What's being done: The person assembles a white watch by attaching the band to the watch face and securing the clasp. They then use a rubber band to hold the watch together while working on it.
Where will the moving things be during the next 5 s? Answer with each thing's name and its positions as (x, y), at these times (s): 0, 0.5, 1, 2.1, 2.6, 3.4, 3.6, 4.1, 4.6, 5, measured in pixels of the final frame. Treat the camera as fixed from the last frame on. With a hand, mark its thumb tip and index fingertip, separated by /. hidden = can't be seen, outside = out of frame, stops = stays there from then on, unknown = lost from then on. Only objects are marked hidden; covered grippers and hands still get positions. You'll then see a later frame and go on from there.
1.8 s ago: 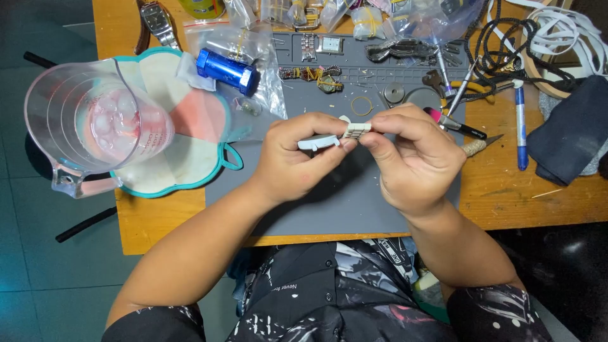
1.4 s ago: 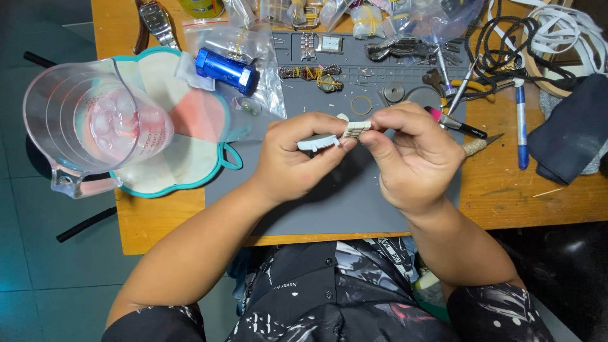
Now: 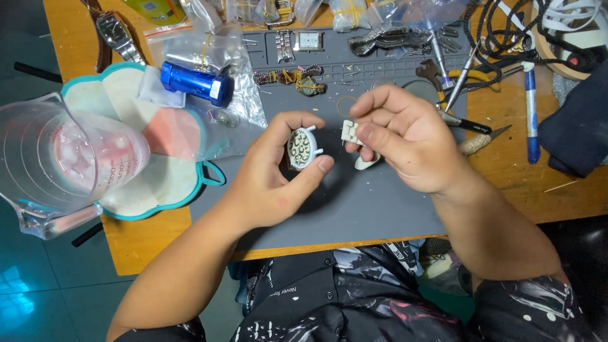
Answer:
white watch with leopard-print dial: (302, 148) (302, 149) (305, 149) (311, 164) (313, 164) (313, 153) (309, 151) (301, 151) stops
white perforated watch strap: (355, 136) (369, 143) (366, 156) (353, 166) (353, 162) (335, 148) (331, 145) (342, 150) stops
left hand: (326, 161)/(317, 126) (322, 164)/(318, 122) (328, 175)/(323, 123) (318, 178)/(328, 145) (324, 185)/(330, 144) (322, 159)/(338, 146) (318, 158)/(336, 143) (311, 154)/(327, 158) (314, 159)/(327, 165) (314, 157)/(327, 166)
right hand: (359, 129)/(355, 115) (349, 163)/(363, 129) (344, 163)/(361, 145) (340, 179)/(349, 156) (338, 171)/(347, 150) (332, 151)/(339, 143) (330, 141)/(332, 141) (322, 155)/(333, 150) stops

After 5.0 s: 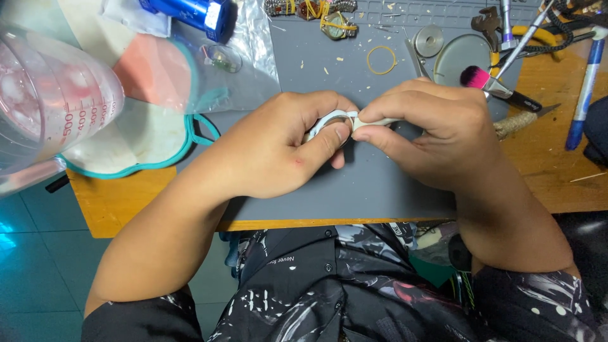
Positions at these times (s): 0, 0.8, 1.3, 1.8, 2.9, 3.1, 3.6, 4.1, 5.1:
white perforated watch strap: (376, 123) (362, 125) (362, 124) (359, 125) (354, 123) stops
left hand: (347, 127)/(359, 138) (346, 127)/(359, 139) (344, 128)/(358, 136) (346, 129)/(356, 137) (342, 126)/(353, 138) (340, 127)/(352, 139) (342, 131)/(351, 138) (340, 130)/(347, 129) (344, 135)/(342, 134)
right hand: (353, 126)/(366, 122) (351, 130)/(363, 122) (352, 131)/(363, 122) (352, 129)/(363, 123) (349, 130)/(359, 124) stops

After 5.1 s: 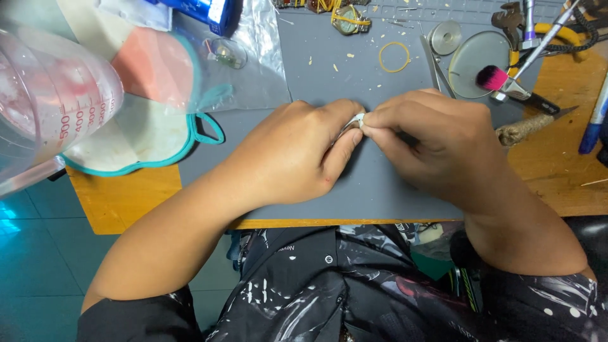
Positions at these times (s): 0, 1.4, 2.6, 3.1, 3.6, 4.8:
white watch with leopard-print dial: (350, 124) (340, 127) (348, 126) (359, 124) (359, 132) (362, 117)
white perforated watch strap: (363, 123) (361, 122) (380, 123) (404, 122) (412, 129) (417, 121)
left hand: (355, 137)/(353, 134) (351, 135)/(357, 132) (355, 138)/(360, 132) (366, 141)/(374, 133) (378, 143)/(376, 158) (366, 130)/(362, 144)
right hand: (374, 122)/(371, 127) (375, 121)/(367, 127) (371, 120)/(378, 123) (377, 124)/(395, 115) (379, 140)/(391, 122) (391, 123)/(397, 96)

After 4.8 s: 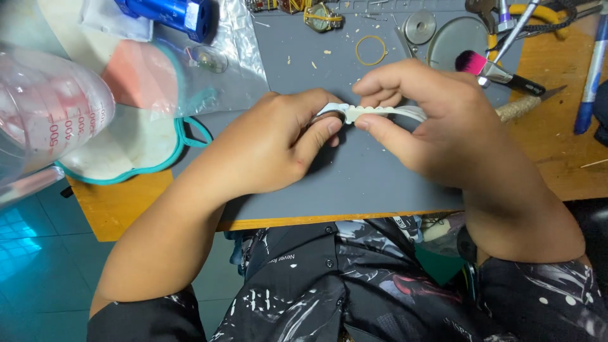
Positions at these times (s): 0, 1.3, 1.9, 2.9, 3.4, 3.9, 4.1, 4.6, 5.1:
white watch with leopard-print dial: (330, 111) (347, 107) (347, 121) (339, 110) (342, 103) (344, 95) (372, 61) (388, 48) (399, 112)
white perforated watch strap: (385, 111) (415, 106) (418, 124) (416, 110) (418, 100) (413, 107) (436, 60) (440, 91) (427, 106)
left hand: (334, 123)/(333, 137) (353, 145)/(360, 67) (357, 145)/(362, 71) (345, 139)/(354, 67) (349, 139)/(347, 60) (277, 76)/(307, 39) (290, 84)/(324, 30) (340, 112)/(344, 67) (355, 137)/(363, 98)
right hand: (361, 116)/(362, 89) (378, 109)/(376, 86) (379, 135)/(376, 99) (385, 111)/(378, 103) (390, 93)/(382, 103) (381, 109)/(381, 94) (455, 71)/(414, 73) (485, 39)/(419, 39) (371, 135)/(376, 72)

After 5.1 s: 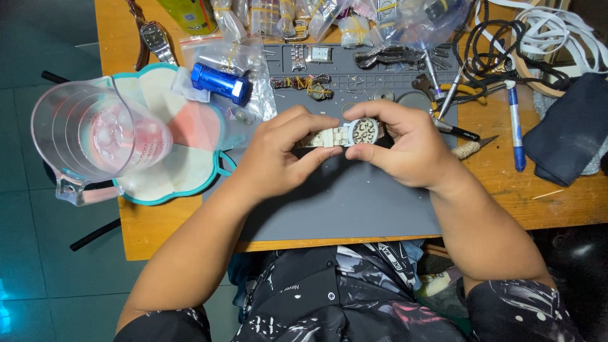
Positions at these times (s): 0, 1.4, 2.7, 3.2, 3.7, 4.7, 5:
white watch with leopard-print dial: (364, 133) (397, 119) (342, 150) (333, 148) (333, 159) (334, 175) (333, 165)
white perforated watch strap: (382, 131) hidden (363, 105) (356, 109) (360, 123) (342, 144) (346, 137)
left hand: (337, 148)/(340, 122) (324, 138)/(318, 107) (342, 138)/(339, 108) (347, 151)/(348, 133) (347, 161)/(343, 151) (310, 122)/(332, 103) (316, 126)/(333, 111)
right hand: (349, 151)/(349, 112) (377, 148)/(379, 97) (352, 133)/(340, 118) (358, 129)/(338, 133) (360, 123)/(346, 121) (338, 151)/(337, 137) (347, 136)/(344, 135)

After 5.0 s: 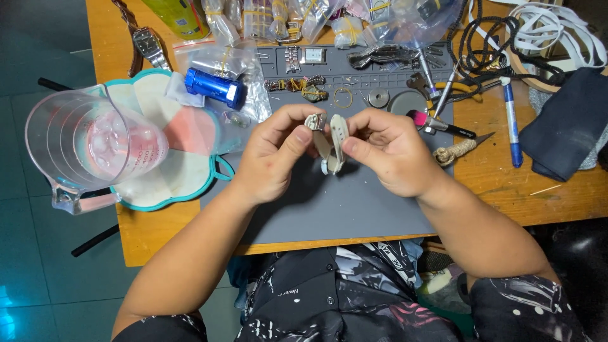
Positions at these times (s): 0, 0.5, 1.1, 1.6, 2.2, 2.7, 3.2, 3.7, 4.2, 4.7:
white watch with leopard-print dial: (327, 166) (349, 168) (348, 160) (352, 161) (348, 164) (342, 156) (334, 160) (324, 180) (325, 182) (331, 184)
white perforated watch strap: (339, 138) (364, 155) (369, 155) (377, 153) (362, 141) (353, 132) (347, 140) (340, 155) (347, 153) (354, 146)
left hand: (308, 128)/(326, 113) (335, 149)/(346, 137) (341, 157)/(350, 139) (342, 155)/(349, 138) (340, 155)/(348, 139) (328, 148)/(324, 122) (336, 152)/(336, 126) (337, 161)/(344, 149) (341, 168)/(352, 156) (342, 172)/(348, 167)
right hand: (340, 137)/(337, 136) (345, 141)/(341, 144) (354, 133)/(347, 143) (361, 134)/(355, 141) (350, 146)/(355, 125) (359, 142)/(354, 118) (350, 149)/(342, 123) (352, 142)/(334, 119) (352, 141)/(345, 146) (361, 130)/(356, 131)

